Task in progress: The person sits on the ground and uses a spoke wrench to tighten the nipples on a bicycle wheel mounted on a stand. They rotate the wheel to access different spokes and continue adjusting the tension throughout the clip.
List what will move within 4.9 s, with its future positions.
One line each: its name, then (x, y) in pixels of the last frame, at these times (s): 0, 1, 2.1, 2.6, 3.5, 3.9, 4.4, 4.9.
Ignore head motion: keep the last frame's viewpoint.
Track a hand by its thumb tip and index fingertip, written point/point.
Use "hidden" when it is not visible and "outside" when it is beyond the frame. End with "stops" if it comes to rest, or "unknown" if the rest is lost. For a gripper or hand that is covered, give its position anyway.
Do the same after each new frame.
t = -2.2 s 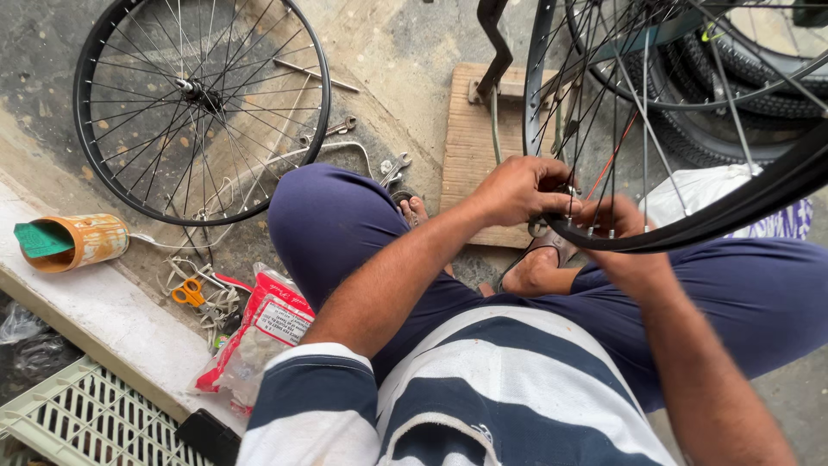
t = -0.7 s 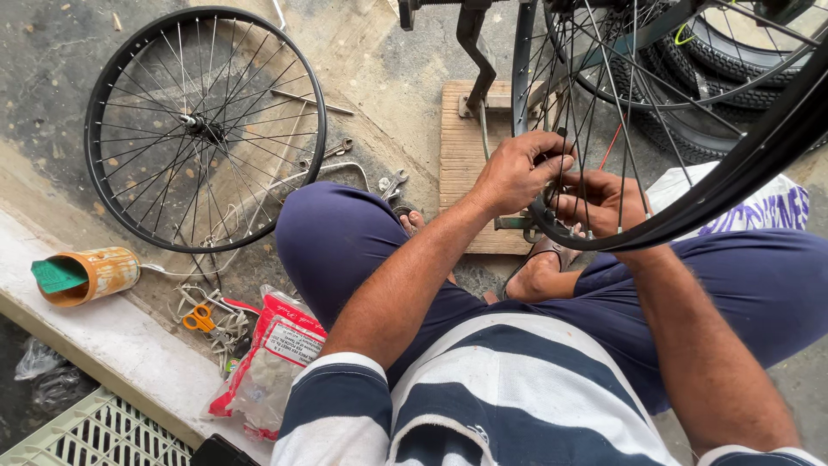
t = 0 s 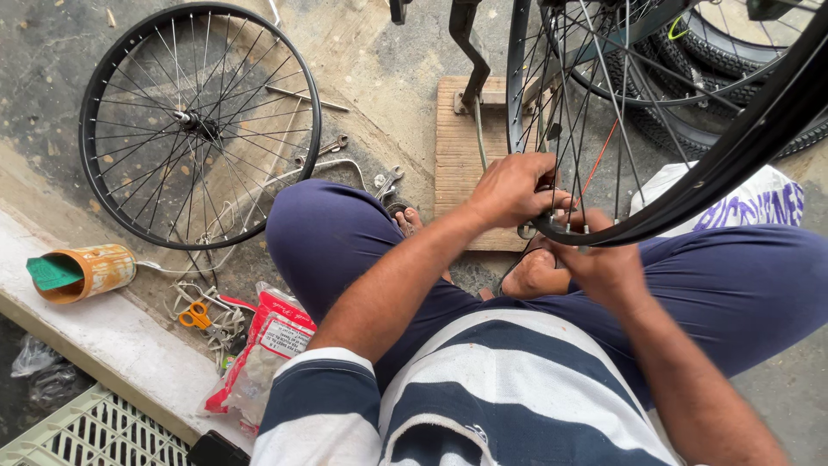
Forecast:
black spoked bicycle wheel: (647, 101) (647, 101) (646, 103) (637, 95) (636, 94) (634, 90) (637, 89) (638, 83)
small round metal spoke wrench: (560, 214) (585, 253) (559, 213) (559, 189) (540, 192) (550, 193) (541, 189) (547, 183)
left hand: (569, 200)/(541, 185) (539, 182)/(534, 160) (562, 176)/(543, 177) (556, 143)/(539, 114) (553, 141)/(535, 113) stops
right hand: (551, 242)/(568, 231) (588, 244)/(588, 233) (560, 200)/(564, 179) (561, 189)/(555, 172) (523, 204)/(542, 198) (554, 192)/(544, 176) (528, 198)/(526, 186) (552, 188)/(545, 174)

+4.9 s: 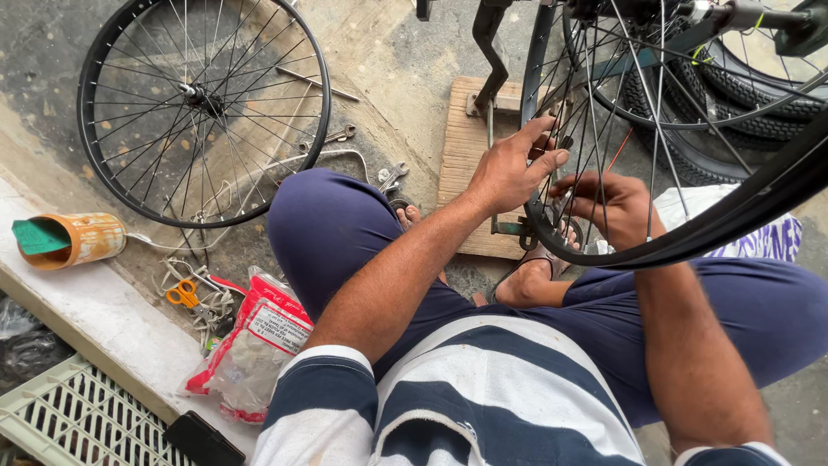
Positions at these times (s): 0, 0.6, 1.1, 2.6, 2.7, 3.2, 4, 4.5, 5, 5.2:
small round metal spoke wrench: (559, 197) (546, 204) (542, 199) (543, 207) (541, 204) (542, 209) (543, 204) (543, 205) (575, 190) (556, 206)
left hand: (565, 155)/(551, 122) (564, 154)/(549, 121) (560, 155)/(546, 120) (550, 141)/(540, 103) (550, 138)/(542, 100) (552, 136)/(543, 98) (550, 139)/(543, 101) (550, 139)/(541, 102) (570, 172)/(567, 165) (571, 174)/(571, 167)
right hand: (564, 202)/(557, 188) (552, 207)/(547, 189) (530, 209)/(541, 199) (534, 213)/(534, 200) (527, 215)/(545, 205) (543, 222)/(551, 208) (554, 204)/(542, 192) (531, 214)/(536, 200) (576, 202)/(577, 185) (555, 208)/(547, 194)

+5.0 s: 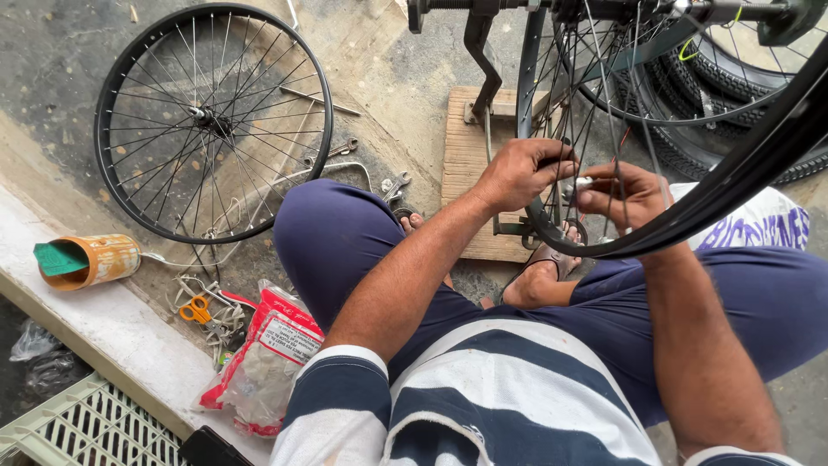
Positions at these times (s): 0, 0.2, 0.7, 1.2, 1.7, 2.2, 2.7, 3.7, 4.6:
black spoked bicycle wheel: (656, 110) (655, 110) (654, 88) (623, 102) (634, 82) (625, 124) (632, 135) (643, 136) (635, 135)
small round metal spoke wrench: (578, 186) (561, 203) (559, 206) (572, 183) (563, 193) (556, 202) (550, 210) (555, 212) (555, 203)
left hand: (572, 168)/(570, 162) (573, 170)/(573, 164) (563, 201)/(572, 187) (576, 187)/(549, 161) (684, 241)/(661, 210) (556, 254)/(555, 226) (549, 250)/(549, 225) (552, 253)/(549, 225) (545, 247)/(543, 222)
right hand: (581, 198)/(580, 181) (560, 205)/(551, 192) (562, 214)/(558, 199) (575, 182)/(562, 174) (577, 180)/(579, 171) (584, 200)/(586, 187) (553, 212)/(546, 216) (559, 206)/(552, 216) (559, 209)/(551, 199)

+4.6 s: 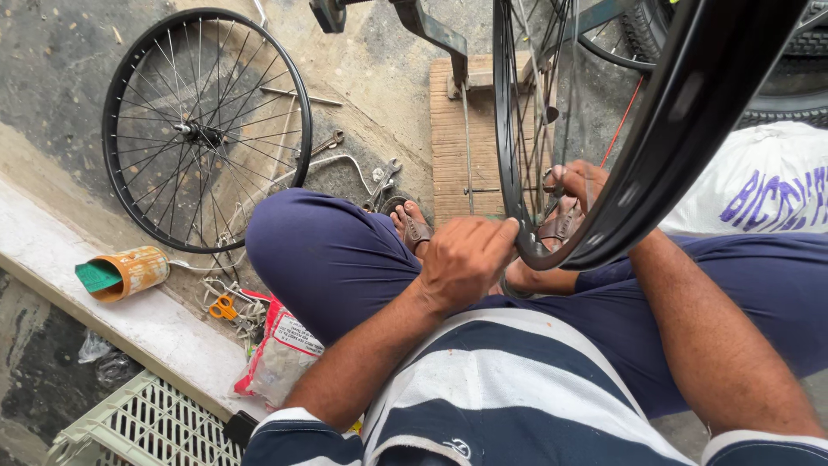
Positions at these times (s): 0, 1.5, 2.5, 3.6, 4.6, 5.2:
black spoked bicycle wheel: (618, 106) (666, 52) (681, 53) (648, 46) (654, 73) (660, 68)
small round metal spoke wrench: (555, 177) (546, 173) (547, 170) (551, 188) (555, 224) (542, 192)
left hand: (516, 246)/(512, 220) (566, 138)/(546, 73) (565, 152)/(542, 84) (560, 128)/(551, 101) (563, 150)/(563, 136) (536, 117)/(542, 107)
right hand: (557, 185)/(551, 172) (534, 182)/(569, 182) (536, 184)/(557, 167) (567, 185)/(548, 167) (579, 235)/(550, 184) (543, 199)/(534, 179)

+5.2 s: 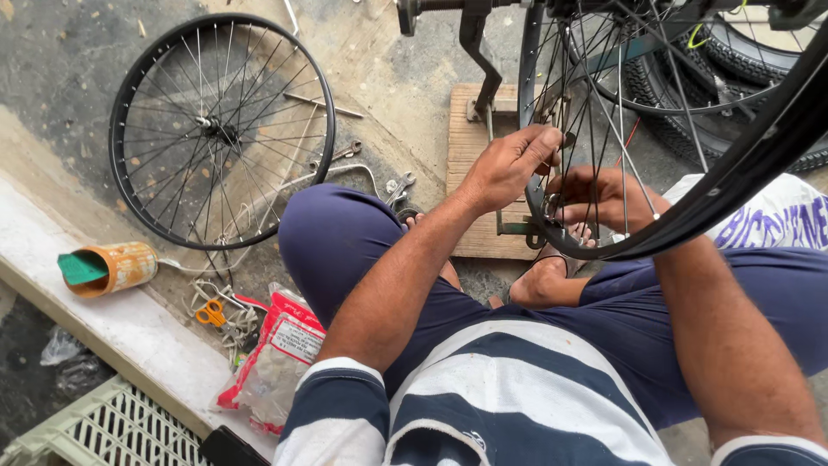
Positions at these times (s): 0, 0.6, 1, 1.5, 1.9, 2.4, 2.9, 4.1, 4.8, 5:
black spoked bicycle wheel: (656, 109) (649, 105) (634, 102) (649, 116) (652, 111) (643, 105) (647, 104) (652, 108) (643, 106) (644, 109)
small round metal spoke wrench: (554, 206) (552, 193) (546, 194) (551, 197) (592, 177) (566, 197) (554, 198) (545, 216) (548, 201) (547, 201)
left hand: (555, 140)/(553, 136) (553, 158)/(556, 147) (547, 210)/(555, 186) (556, 172)/(546, 154) (586, 174)/(577, 160) (556, 146)/(546, 151) (559, 165)/(553, 163) (556, 173)/(537, 146) (562, 174)/(544, 133) (562, 175)/(545, 134)
right hand: (556, 212)/(546, 195) (549, 197)/(553, 186) (566, 212)/(561, 198) (554, 195)/(548, 182) (586, 169)/(592, 158) (566, 202)/(566, 181) (550, 210)/(554, 197) (556, 218)/(545, 197) (558, 203)/(554, 188) (556, 203)/(547, 195)

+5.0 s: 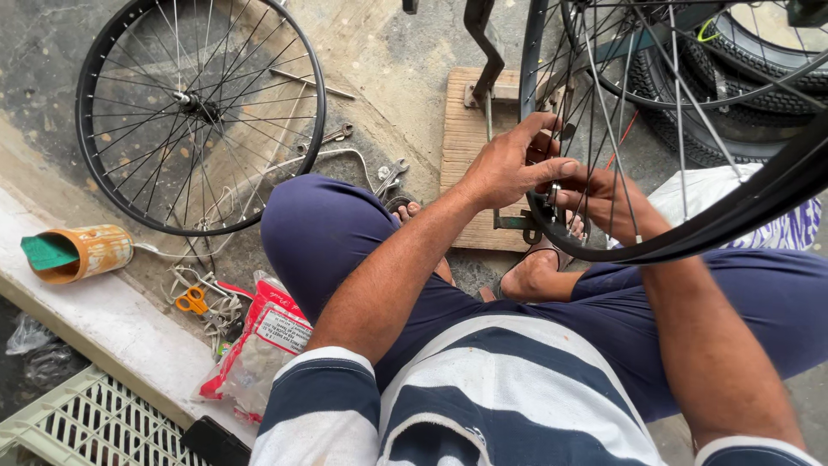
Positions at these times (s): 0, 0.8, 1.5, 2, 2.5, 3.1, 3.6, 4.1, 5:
black spoked bicycle wheel: (661, 102) (674, 107) (676, 106) (668, 101) (668, 100) (682, 106) (668, 107) (660, 110) (625, 83)
small round metal spoke wrench: (554, 194) (565, 214) (567, 216) (583, 180) (554, 201) (584, 229) (553, 204) (544, 184) (544, 182)
left hand: (573, 168)/(556, 124) (592, 181)/(570, 150) (596, 177)/(570, 150) (571, 146)/(546, 103) (579, 149)/(553, 108) (607, 157)/(569, 133) (582, 158)/(556, 105) (550, 145)/(552, 139) (539, 194)/(529, 176)
right hand: (563, 196)/(553, 187) (574, 209)/(571, 187) (582, 207)/(571, 196) (578, 185)/(574, 171) (553, 202)/(543, 186) (618, 229)/(575, 197) (540, 212)/(560, 200) (549, 188)/(547, 172) (547, 182)/(539, 171)

